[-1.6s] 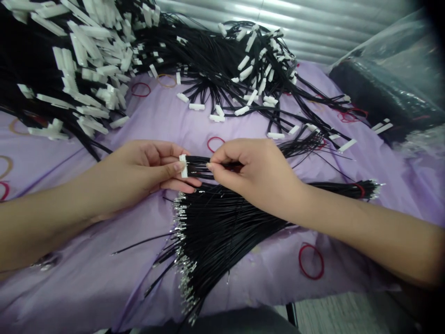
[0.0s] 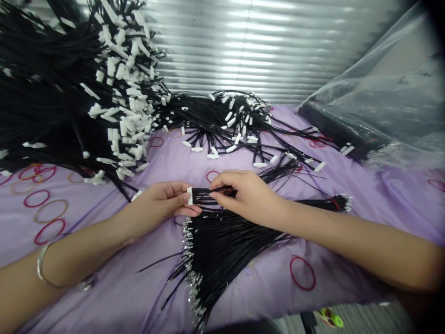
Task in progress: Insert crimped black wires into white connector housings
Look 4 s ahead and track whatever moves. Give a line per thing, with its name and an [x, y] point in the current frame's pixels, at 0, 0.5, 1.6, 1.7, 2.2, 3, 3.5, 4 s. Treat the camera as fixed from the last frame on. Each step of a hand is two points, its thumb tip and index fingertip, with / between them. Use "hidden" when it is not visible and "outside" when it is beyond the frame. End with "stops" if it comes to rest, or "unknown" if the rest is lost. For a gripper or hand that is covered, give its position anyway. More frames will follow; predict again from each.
white connector housing with black wires: [198, 196] [196, 195] [196, 195] [197, 196] [198, 196] [199, 198] [190, 182] [194, 185]
left hand: [199, 195]/[202, 199] [197, 194]/[199, 198] [198, 195]/[203, 197] [199, 197]/[204, 199] [200, 199]/[206, 198] [200, 203]/[208, 202] [187, 183]/[187, 185] [189, 185]/[190, 183]
right hand: [214, 195]/[211, 194] [208, 199]/[217, 208] [204, 201]/[205, 203] [204, 200]/[205, 204] [206, 197]/[206, 203] [204, 196]/[207, 202] [214, 203]/[208, 200] [217, 186]/[214, 188]

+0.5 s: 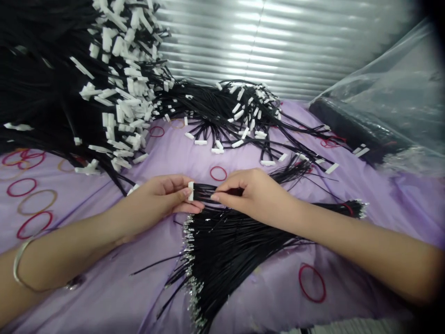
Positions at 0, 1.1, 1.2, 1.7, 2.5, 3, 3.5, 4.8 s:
white connector housing with black wires: [200, 192] [200, 192] [200, 193] [202, 194] [202, 196] [193, 178] [197, 181] [195, 176]
single crimped black wire: hidden hidden hidden hidden hidden hidden [227, 184] [250, 147]
left hand: [200, 191]/[203, 195] [201, 193]/[207, 195] [202, 194]/[208, 197] [203, 196]/[210, 196] [203, 200]/[212, 201] [190, 178]/[189, 181] [192, 181]/[193, 179] [191, 177]/[190, 176]
right hand: [212, 197]/[221, 207] [208, 199]/[208, 202] [208, 198]/[209, 202] [210, 195]/[209, 201] [208, 194]/[211, 201] [220, 202]/[212, 199] [227, 185]/[222, 186] [247, 151]/[237, 161]

